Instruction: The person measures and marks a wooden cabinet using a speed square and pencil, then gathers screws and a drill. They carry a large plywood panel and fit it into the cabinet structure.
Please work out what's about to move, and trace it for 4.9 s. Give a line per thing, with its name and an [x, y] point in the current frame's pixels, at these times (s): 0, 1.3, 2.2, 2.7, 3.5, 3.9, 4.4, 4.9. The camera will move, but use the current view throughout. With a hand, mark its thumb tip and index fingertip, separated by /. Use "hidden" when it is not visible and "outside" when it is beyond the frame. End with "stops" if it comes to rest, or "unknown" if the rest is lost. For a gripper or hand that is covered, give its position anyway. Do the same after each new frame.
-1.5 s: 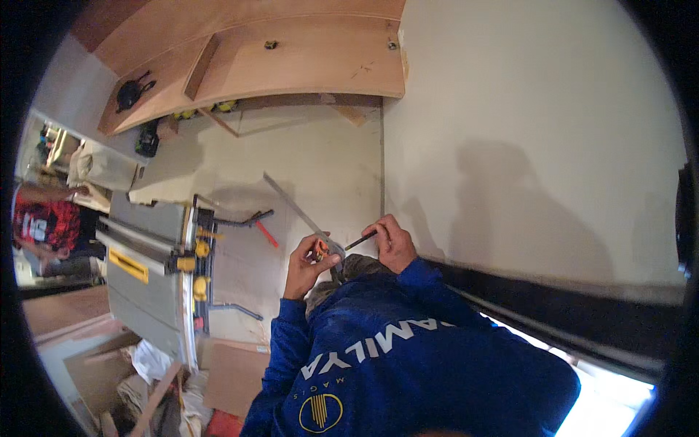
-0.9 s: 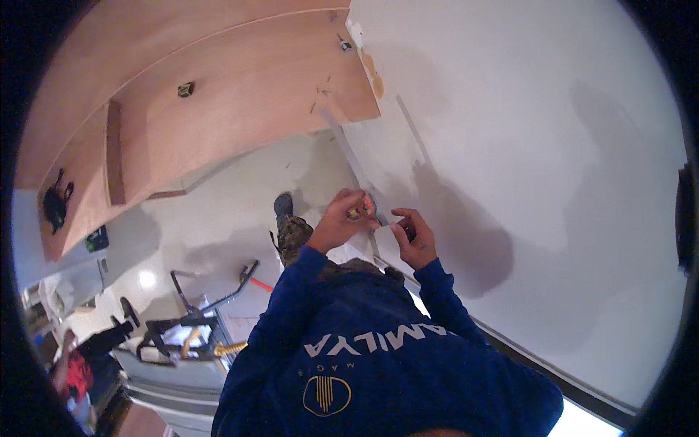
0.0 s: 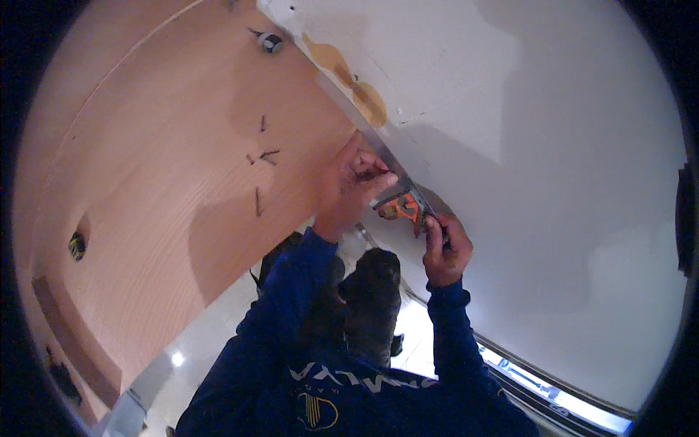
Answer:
combination square with orange head: [384, 162] [423, 150] [426, 144] [399, 193] [466, 176] [465, 174] [465, 173] [469, 178]
black pencil with yellow band and pink eraser: [443, 236] [468, 232] [473, 229] [442, 281] [511, 246] [520, 244] [522, 250] [521, 258]
left hand: [392, 179]/[377, 146] [437, 171]/[401, 119] [441, 163]/[407, 105] [410, 197]/[376, 132] [460, 162]/[377, 88] [473, 190]/[398, 92] [473, 191]/[403, 93] [475, 199]/[416, 103]
right hand: [431, 221]/[429, 216] [462, 205]/[472, 214] [467, 205]/[476, 209] [449, 253]/[458, 251] [505, 220]/[512, 224] [508, 219]/[517, 223] [511, 222]/[518, 225] [513, 229]/[522, 233]

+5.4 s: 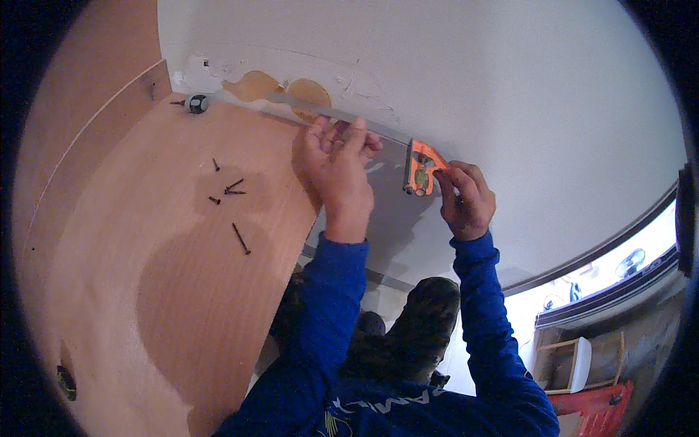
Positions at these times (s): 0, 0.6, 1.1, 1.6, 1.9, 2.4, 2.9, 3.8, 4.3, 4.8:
combination square with orange head: [388, 135] [360, 124] [351, 102] stops
black pencil with yellow band and pink eraser: [459, 199] [417, 176] [429, 182] [408, 151] [402, 156] [405, 155] [398, 154] [403, 153] [399, 153] [395, 153]
left hand: [359, 117]/[340, 112] [316, 90]/[317, 94] [326, 100]/[301, 81] [344, 114]/[291, 92] [347, 110]/[294, 90] [376, 132]/[307, 91] [364, 124]/[301, 87] [363, 119]/[303, 87] [356, 113]/[301, 86] [352, 113]/[299, 85]
right hand: [440, 174]/[447, 168] [391, 162]/[399, 160] [376, 130]/[404, 130] [384, 133]/[409, 137] [378, 137]/[402, 141] [384, 138]/[405, 141] [378, 138]/[400, 144] [382, 135]/[402, 142] [379, 135]/[400, 141] [375, 136]/[398, 142]

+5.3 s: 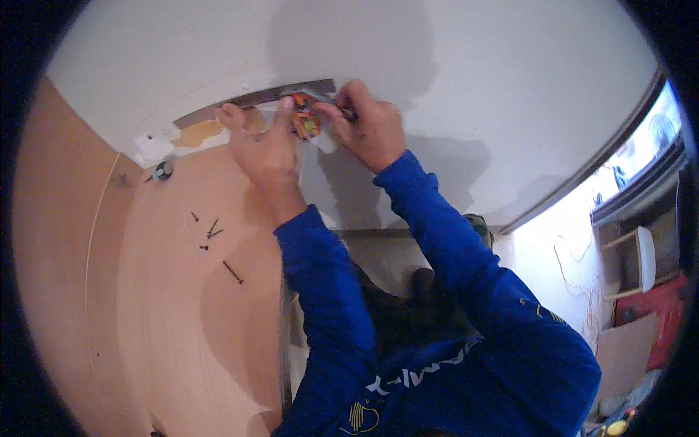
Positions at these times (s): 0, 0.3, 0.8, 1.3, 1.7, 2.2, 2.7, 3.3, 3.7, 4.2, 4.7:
black pencil with yellow band and pink eraser: [349, 114] [355, 116] [358, 113] [357, 113] [360, 113] [352, 116] [380, 117] [310, 82] [322, 83] [341, 5] [303, 73]
right hand: [318, 110]/[345, 103] [322, 110]/[348, 102] [325, 108]/[349, 99] [327, 104]/[351, 102] [329, 106]/[352, 101] [322, 109]/[346, 103] [343, 101]/[366, 99] [362, 23]/[341, 61] [347, 73]/[337, 66] [328, 53]/[327, 44] [287, 88]/[279, 82]

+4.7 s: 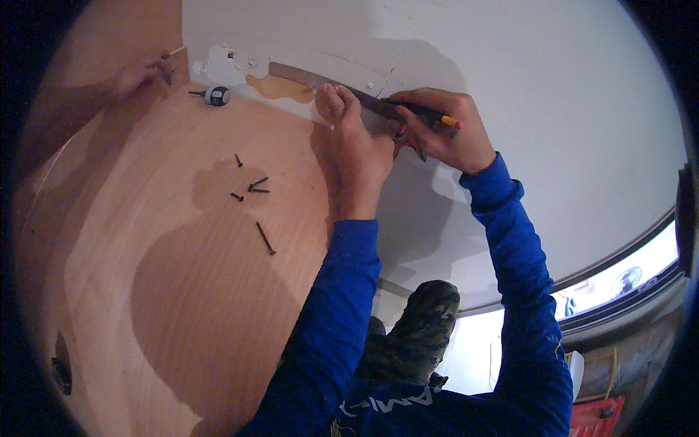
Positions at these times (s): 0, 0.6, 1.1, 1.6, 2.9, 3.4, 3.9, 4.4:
combination square with orange head: [369, 103] [371, 104] [373, 103] [375, 103] [367, 108] [363, 114] [365, 168] outside
black pencil with yellow band and pink eraser: [424, 113] [438, 130] [441, 134] [446, 129] [497, 151] [480, 197] [471, 237] [447, 309]
left hand: [388, 129]/[340, 87] [383, 122]/[341, 85] [378, 125]/[340, 85] [389, 126]/[343, 87] [376, 124]/[330, 92] [375, 133]/[350, 126] [379, 162]/[386, 179] outside
right hand: [405, 114]/[399, 104] [416, 129]/[414, 113] [420, 130]/[417, 117] [425, 123]/[421, 115] [480, 146]/[473, 134] [462, 175]/[463, 151] [447, 235]/[438, 216] [449, 325]/[423, 310]

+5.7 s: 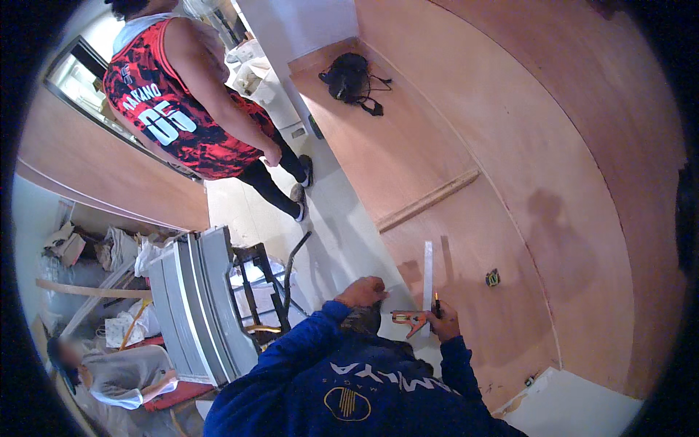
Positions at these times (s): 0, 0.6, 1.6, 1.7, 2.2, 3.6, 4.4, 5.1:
combination square with orange head: [426, 300] [360, 216] [290, 118] [288, 111] [289, 81] [291, 67] stops
black pencil with yellow band and pink eraser: [438, 307] [381, 222] [323, 97] [323, 89] [322, 68] [320, 51] stops
left hand: [387, 297]/[381, 290] [338, 238]/[333, 235] [283, 118]/[288, 125] [280, 108]/[285, 115] [271, 82]/[281, 82] [287, 78]/[286, 78] stops
right hand: [425, 314]/[427, 310] [379, 230]/[375, 219] [312, 99]/[317, 98] [314, 93]/[318, 92] [318, 71]/[319, 65] [315, 55]/[322, 50] stops

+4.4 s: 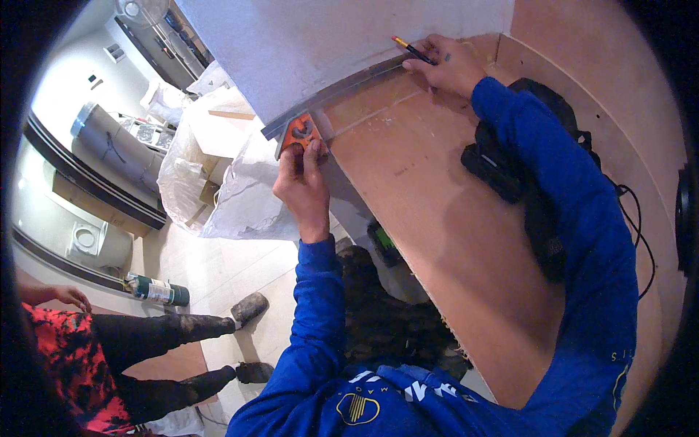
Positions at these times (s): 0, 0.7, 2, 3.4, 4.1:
black pencil with yellow band and pink eraser: [415, 51] [411, 49] [353, 109] [358, 93] [353, 99]
right hand: [400, 63]/[416, 55] [398, 60]/[414, 62] [337, 122]/[324, 103] [335, 107]/[322, 93] [336, 108]/[326, 96]

